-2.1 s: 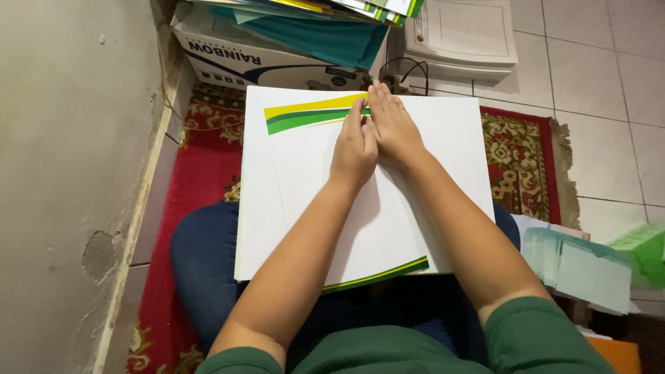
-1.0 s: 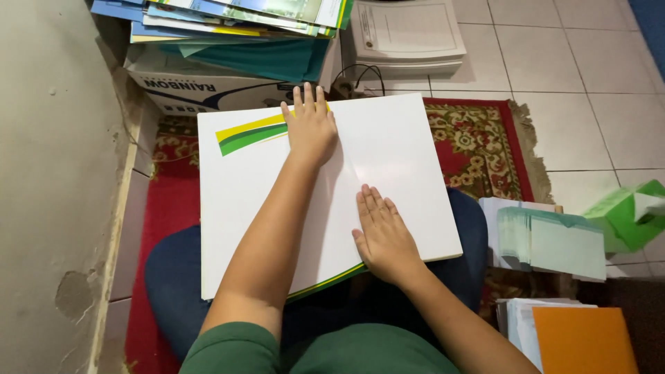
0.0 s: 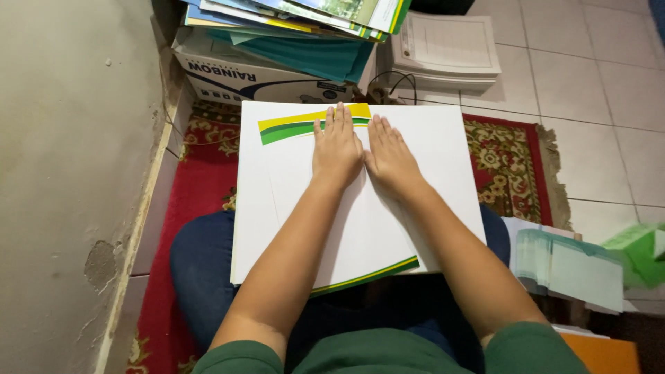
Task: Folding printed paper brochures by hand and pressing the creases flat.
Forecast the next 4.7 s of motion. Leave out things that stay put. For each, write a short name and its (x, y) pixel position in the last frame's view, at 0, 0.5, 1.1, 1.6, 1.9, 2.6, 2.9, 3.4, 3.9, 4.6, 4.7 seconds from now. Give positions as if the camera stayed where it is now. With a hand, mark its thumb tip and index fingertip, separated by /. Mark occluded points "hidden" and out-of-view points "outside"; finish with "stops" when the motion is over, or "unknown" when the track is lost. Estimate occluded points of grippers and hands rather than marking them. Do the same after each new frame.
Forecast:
left hand: (352, 135)/(347, 110) (349, 134)/(345, 108) (353, 135)/(346, 109) (349, 136)/(346, 110) (351, 135)/(346, 110) (368, 138)/(365, 109) (374, 116)/(369, 90) (364, 130)/(355, 107) (356, 125)/(345, 105) stops
right hand: (364, 152)/(370, 122) (382, 224)/(388, 190) (358, 133)/(362, 104) (370, 185)/(374, 155) (358, 143)/(358, 113) (379, 230)/(386, 196) (383, 228)/(390, 193) (380, 221)/(388, 188) (354, 127)/(353, 99) (364, 183)/(369, 152) (361, 166)/(364, 134)

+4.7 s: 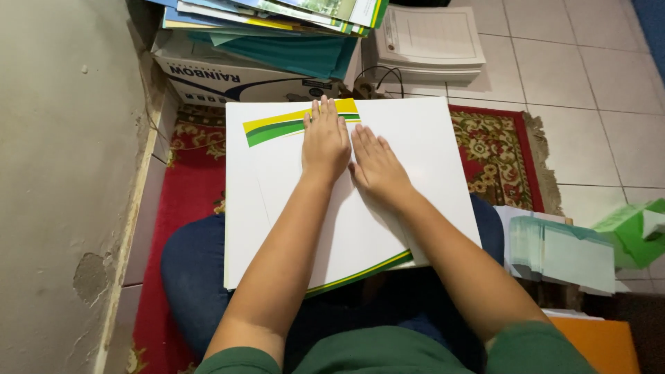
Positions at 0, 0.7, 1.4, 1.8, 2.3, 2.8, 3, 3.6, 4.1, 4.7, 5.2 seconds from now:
left hand: (342, 120)/(332, 101) (342, 120)/(332, 101) (373, 146)/(364, 119) (362, 120)/(350, 94) (346, 137)/(336, 112) (343, 139)/(334, 113) (341, 139)/(335, 114) (342, 137)/(333, 113) (340, 135)/(334, 110) (340, 138)/(331, 111) (372, 143)/(367, 118)
right hand: (351, 164)/(353, 131) (363, 186)/(367, 153) (377, 215)/(384, 183) (381, 217)/(388, 186) (356, 167)/(360, 137) (347, 137)/(350, 107) (358, 168)/(362, 138) (342, 122)/(348, 93) (373, 202)/(378, 170) (357, 169)/(362, 140) (381, 219)/(388, 188)

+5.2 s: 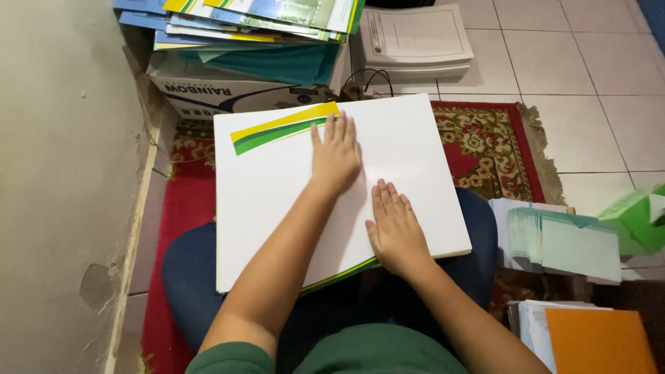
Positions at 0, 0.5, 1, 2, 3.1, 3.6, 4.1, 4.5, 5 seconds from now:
white brochure with green and yellow stripes: (309, 197) (311, 195) (317, 200) outside (289, 19) stops
white brochure with green and yellow stripes: hidden hidden hidden (333, 188) (333, 188) (333, 188) (338, 188) (345, 180) (287, 191)
left hand: (356, 146)/(351, 121) (350, 110)/(337, 84) (315, 166)/(313, 138) (294, 154)/(299, 156) (420, 237)/(413, 175) (385, 197)/(382, 162) (368, 189)/(358, 164) (338, 175)/(341, 158) (242, 188)/(234, 182)
right hand: (368, 220)/(374, 189) (369, 217)/(375, 185) (381, 205)/(388, 179) (308, 15)/outside (410, 173)/(360, 156) (412, 190)/(420, 167) (447, 197)/(460, 178) (401, 201)/(385, 182) (367, 217)/(362, 191)

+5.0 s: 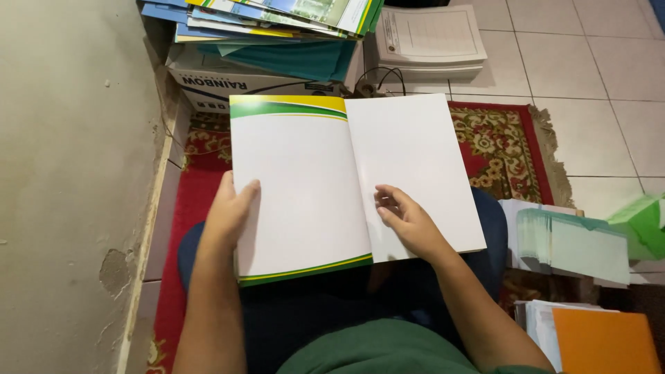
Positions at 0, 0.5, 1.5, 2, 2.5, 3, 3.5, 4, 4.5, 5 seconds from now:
white brochure with green and yellow stripes: (301, 187) (318, 198) (321, 197) (323, 198) (323, 198) (323, 197) (322, 196) (322, 197) (323, 197) (317, 194)
left hand: (259, 182)/(251, 176) (321, 194)/(299, 162) (347, 145)/(336, 119) (344, 144)/(337, 119) stops
right hand: (380, 213)/(376, 188) (381, 208)/(380, 187) (361, 196)/(362, 165) (361, 199)/(363, 168) (344, 136)/(342, 109) (359, 189)/(359, 157) (352, 135)/(347, 113) (317, 248)/(296, 226) (346, 134)/(343, 108) (376, 233)/(376, 198)

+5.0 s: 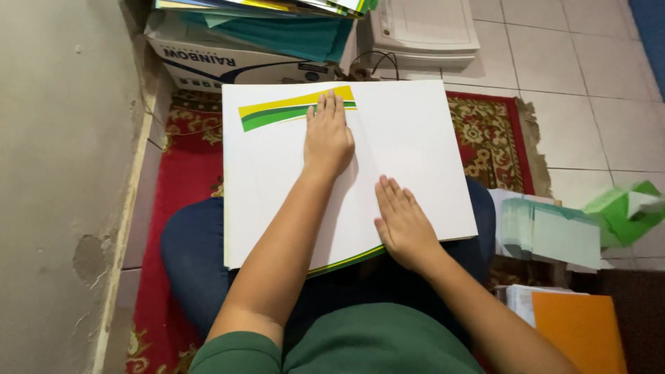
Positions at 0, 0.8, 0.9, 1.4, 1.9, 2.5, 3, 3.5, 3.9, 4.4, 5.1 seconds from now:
white brochure with green and yellow stripes: (315, 179) (317, 181) (312, 180) (321, 182) (324, 183) (437, 14) outside outside stops
white brochure with green and yellow stripes: hidden hidden hidden hidden hidden (345, 165) (345, 165) (345, 165) (345, 165) (351, 161) (316, 153)
left hand: (342, 127)/(340, 97) (354, 127)/(345, 103) (362, 132)/(358, 110) (377, 107)/(353, 80) (369, 137)/(361, 108) (288, 98)/(300, 103) (313, 103)/(314, 121) (339, 117)/(333, 93) (404, 134)/(405, 118) (356, 145)/(353, 119) (222, 107)/(271, 108)
right hand: (376, 220)/(377, 185) (361, 175)/(365, 142) (367, 195)/(373, 162) (374, 204)/(380, 173) (376, 193)/(390, 165) (485, 60)/(478, 70) (310, 15)/outside (345, 142)/(333, 101) (391, 158)/(400, 122) (447, 169)/(461, 159) (387, 183)/(378, 157)

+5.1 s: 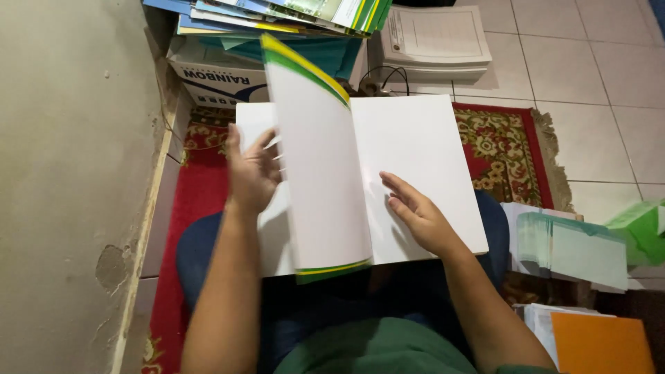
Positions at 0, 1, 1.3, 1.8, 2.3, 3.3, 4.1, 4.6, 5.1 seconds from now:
white brochure with green and yellow stripes: (320, 171) (332, 190) stops
left hand: (227, 128)/(276, 127) (304, 173)/(286, 149) (364, 146)/(366, 122) (352, 144)/(350, 116) stops
right hand: (391, 203)/(383, 175) (381, 211)/(385, 181) (376, 212)/(380, 180) (370, 203)/(375, 172) (359, 153)/(362, 123) (357, 147)/(361, 116) (352, 128)/(352, 100) (375, 224)/(379, 189) (357, 138)/(361, 109)

